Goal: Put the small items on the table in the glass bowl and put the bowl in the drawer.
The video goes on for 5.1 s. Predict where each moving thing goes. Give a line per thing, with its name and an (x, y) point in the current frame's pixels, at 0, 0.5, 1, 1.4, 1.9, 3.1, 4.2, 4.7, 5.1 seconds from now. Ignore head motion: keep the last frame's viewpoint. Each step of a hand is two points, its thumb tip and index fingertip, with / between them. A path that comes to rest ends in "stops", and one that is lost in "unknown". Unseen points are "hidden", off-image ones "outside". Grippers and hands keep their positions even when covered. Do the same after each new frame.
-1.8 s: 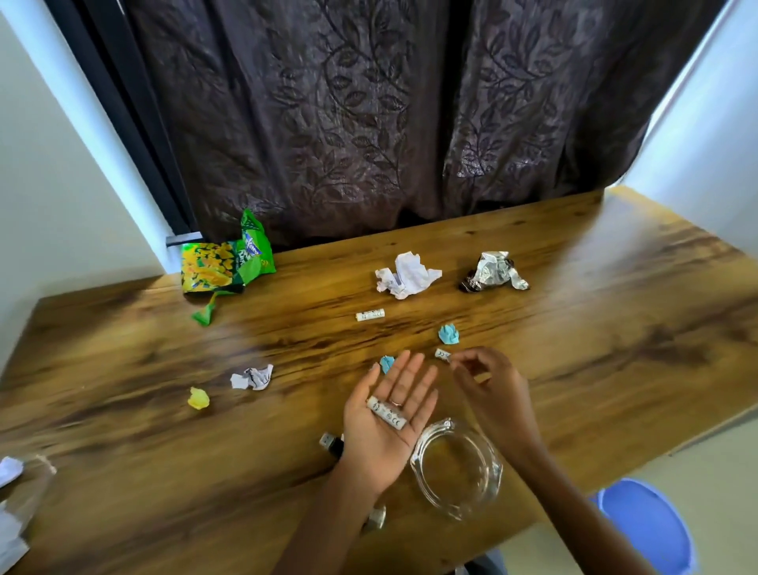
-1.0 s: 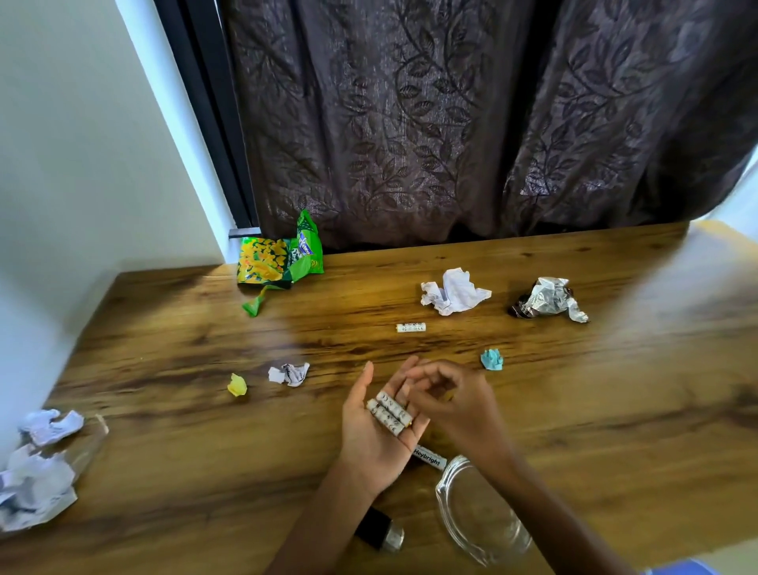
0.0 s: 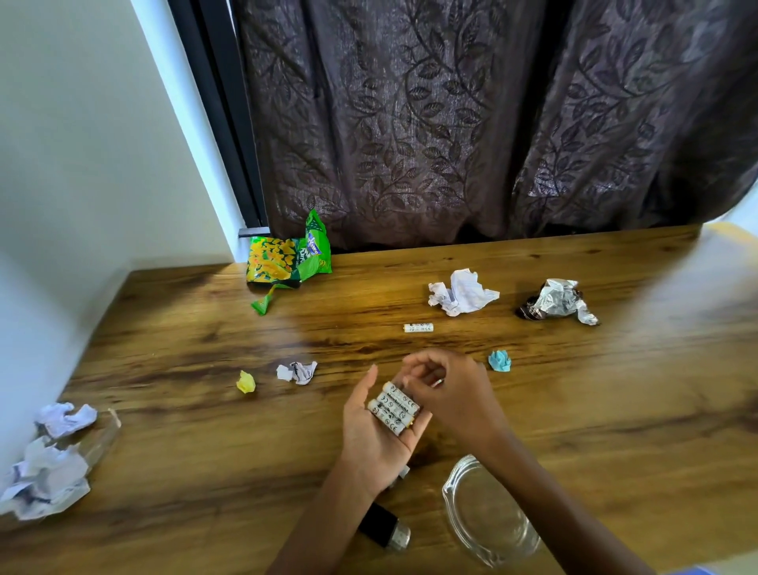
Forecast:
white AA battery: (386, 416) (337, 405) (375, 415) (448, 466) (475, 500) (471, 512) stops
white AA battery: (394, 408) (343, 395) (382, 406) (454, 461) (481, 496) stops
white AA battery: (402, 398) (347, 384) (387, 395) (462, 455) (490, 492) stops
white AA battery: (403, 471) (385, 450) (428, 392) (469, 446) (499, 486) stops
white AA battery: (419, 327) (419, 327) (419, 327) (419, 327) (419, 327) (419, 327) (476, 392) (526, 504) (509, 536)
left hand: (384, 366)/(423, 369) (330, 359)/(364, 347) (370, 367)/(407, 362) (431, 404)/(487, 433) (450, 432)/(507, 475) (444, 439)/(466, 432) (502, 509)/(498, 457) (501, 516)/(479, 432) (493, 521)/(470, 434)
right hand: (405, 378)/(399, 368) (380, 449)/(379, 433) (423, 403)/(426, 398) (463, 441)/(457, 430) (502, 479)/(488, 466) (464, 397)/(454, 392) (476, 401)/(469, 385) (523, 508)/(506, 491) (508, 520)/(493, 519)

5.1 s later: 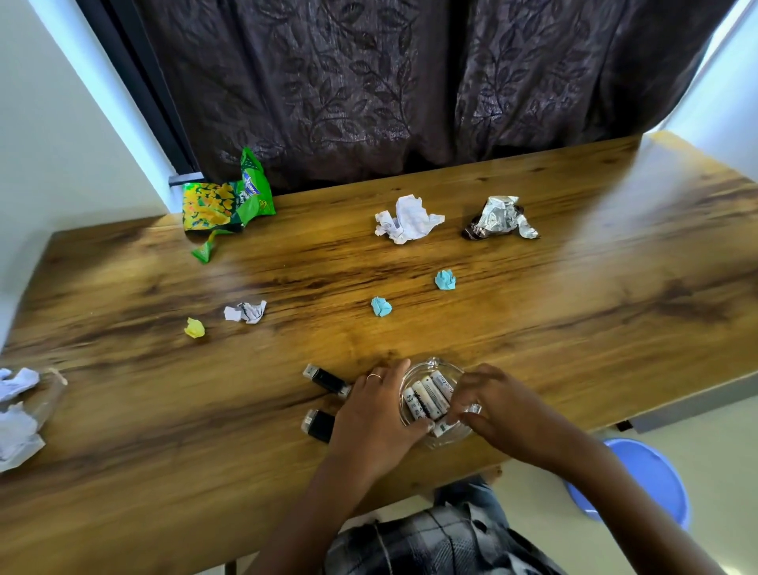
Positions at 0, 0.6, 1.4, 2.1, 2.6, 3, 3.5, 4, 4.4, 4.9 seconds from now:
white AA battery: (413, 405) (413, 405) (413, 405) (413, 405) (413, 405) (413, 405) (413, 405) (416, 408) (467, 483) outside
white AA battery: (425, 400) (425, 400) (425, 400) (425, 400) (425, 400) (425, 400) (425, 400) (426, 398) (475, 471) outside
white AA battery: (435, 394) (435, 394) (435, 394) (435, 394) (435, 394) (435, 394) (435, 394) (433, 390) (484, 463) outside
white AA battery: (443, 385) (443, 385) (443, 385) (443, 385) (443, 385) (443, 385) (443, 385) (464, 418) (483, 448) hidden
clear glass bowl: (438, 402) (438, 402) (438, 402) (438, 402) (438, 402) (438, 402) (438, 402) (420, 398) (464, 459) outside
wooden drawer: hidden hidden outside (304, 543) (311, 530) outside outside stops
left hand: (435, 412)/(412, 343) (450, 437)/(428, 362) (478, 551)/(410, 464) (477, 565)/(425, 490) (505, 563)/(424, 489) outside/(429, 512) outside outside outside outside
right hand: (448, 409)/(435, 411) (487, 416)/(474, 408) (469, 495)/(467, 482) (471, 494)/(464, 477) (490, 542)/(495, 524) outside (510, 520)/(493, 499) (402, 442)/(422, 350) (455, 524)/(456, 416) outside/(477, 557)

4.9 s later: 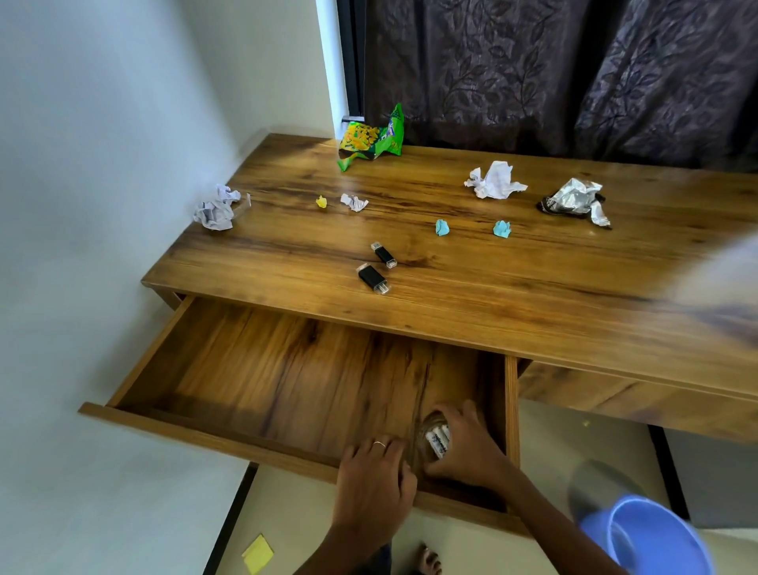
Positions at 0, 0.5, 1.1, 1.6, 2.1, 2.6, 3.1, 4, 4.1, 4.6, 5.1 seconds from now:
clear glass bowl: (443, 441) (432, 445) (429, 454) (449, 431) stops
wide black USB drive: (373, 279) (373, 279) (373, 279) (373, 279) (359, 286) (319, 325) (303, 333) (363, 400) (368, 410) (365, 429) (362, 430)
slim black USB drive: (384, 255) (384, 255) (384, 255) (384, 255) (384, 255) (384, 255) (378, 260) (378, 412) (382, 424) (380, 440) (379, 439)
left hand: (408, 467)/(411, 455) (409, 474)/(412, 466) (407, 472)/(411, 471) (391, 411)/(391, 397) (329, 324)/(344, 324) (316, 308)/(333, 307) (301, 316)/(319, 312) (373, 400)/(384, 390) (378, 409)/(387, 400) (375, 417)/(384, 425) (357, 436)/(377, 394)
right hand: (415, 471)/(432, 402) (416, 462)/(421, 406) (427, 456)/(423, 413) (379, 314)/(374, 302) (353, 289)/(363, 262) (339, 272)/(338, 262) (379, 264)/(375, 246) (390, 395)/(390, 380) (390, 413)/(389, 398) (386, 440)/(389, 418) (391, 435)/(388, 418)

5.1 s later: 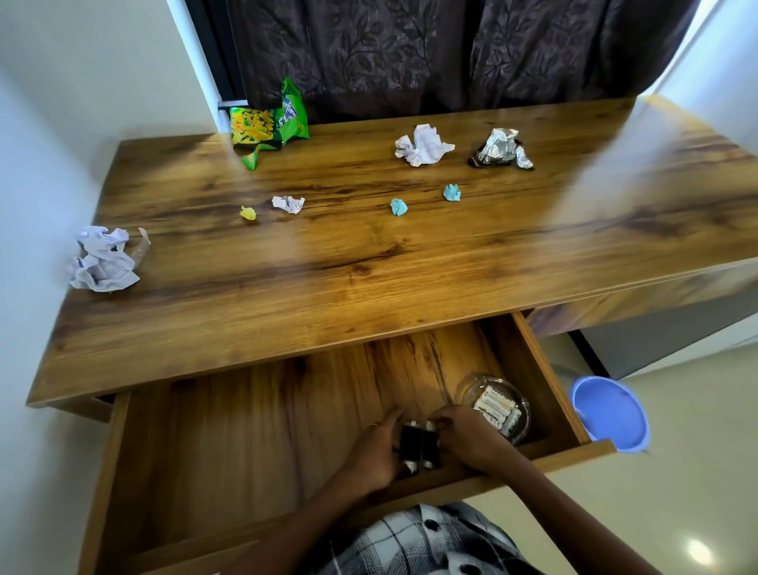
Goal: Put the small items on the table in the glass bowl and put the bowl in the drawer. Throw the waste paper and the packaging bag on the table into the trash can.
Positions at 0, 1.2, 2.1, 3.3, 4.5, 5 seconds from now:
wooden drawer: (326, 439) (326, 439) (323, 434) (289, 373) hidden hidden
wide black USB drive: (410, 445) (442, 439) (438, 428) hidden hidden hidden
slim black USB drive: (429, 445) (458, 438) (453, 427) hidden hidden hidden
crumpled silver foil wrapper: (501, 148) (501, 148) (501, 148) (501, 148) (501, 148) (478, 171)
left hand: (409, 453)/(405, 401) (435, 447)/(447, 399) (423, 495)/(410, 397) (365, 342)/(359, 317) (455, 235)/(455, 217) (454, 234)/(452, 218)
right hand: (442, 435)/(427, 420) (468, 426)/(455, 411) (448, 482)/(455, 421) (417, 332)/(423, 308) (483, 164)/(523, 136) (479, 162)/(476, 158)

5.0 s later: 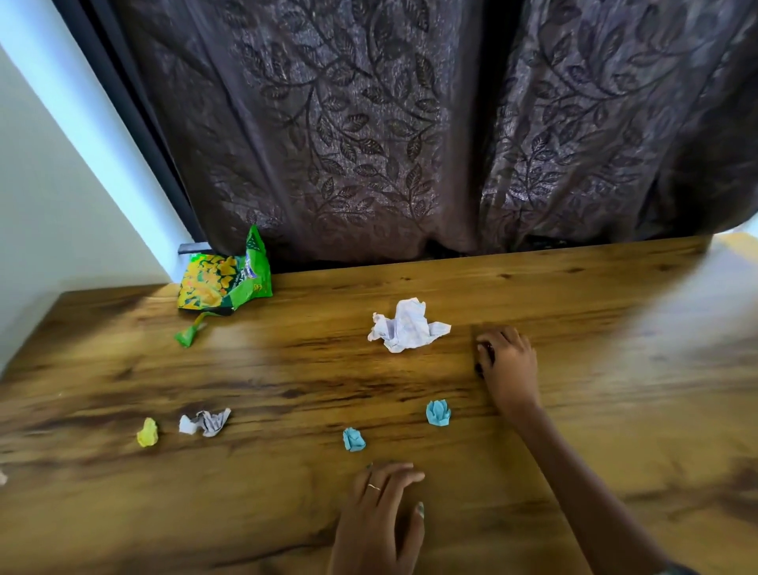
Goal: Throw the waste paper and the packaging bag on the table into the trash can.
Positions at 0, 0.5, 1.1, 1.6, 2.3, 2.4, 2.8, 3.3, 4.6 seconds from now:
crumpled silver foil wrapper: (486, 353) (416, 452) (364, 447) (383, 458) (318, 463) (315, 467) (324, 479) (332, 542) outside
crumpled white paper: (407, 327) (407, 327) (407, 327) (407, 327) (393, 324) (382, 340) (384, 376) (332, 495) outside
blue paper ball: (438, 413) (440, 411) (442, 410) (380, 415) (324, 433) (321, 435) (327, 443) hidden hidden
left hand: (427, 519)/(428, 480) (394, 414)/(444, 414) (368, 413)/(377, 415) (378, 408)/(398, 407) (322, 419)/(324, 414) (318, 421)/(321, 413) (322, 437)/(323, 425) (324, 536)/(353, 497) outside
right hand: (485, 348)/(483, 340) (401, 424)/(391, 394) (428, 409)/(426, 378) (378, 428)/(372, 412) (373, 338)/(389, 306) (375, 351)/(377, 329) (378, 386)/(381, 344) outside/(328, 502) outside

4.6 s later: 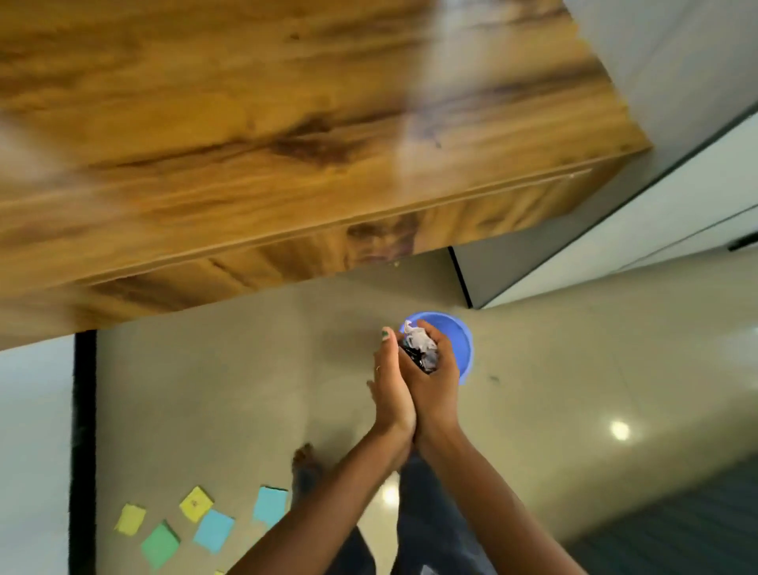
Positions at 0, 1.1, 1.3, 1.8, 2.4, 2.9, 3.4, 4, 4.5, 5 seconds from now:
left hand: (394, 331)/(405, 326) (414, 331)/(420, 343) (415, 326)/(418, 339) (413, 307)/(419, 314) (75, 327)/(104, 310) outside outside outside outside outside
right hand: (387, 350)/(410, 328) (439, 340)/(457, 341) (448, 347)/(450, 340) (447, 325)/(445, 320) (146, 312)/(138, 303) outside outside outside outside outside

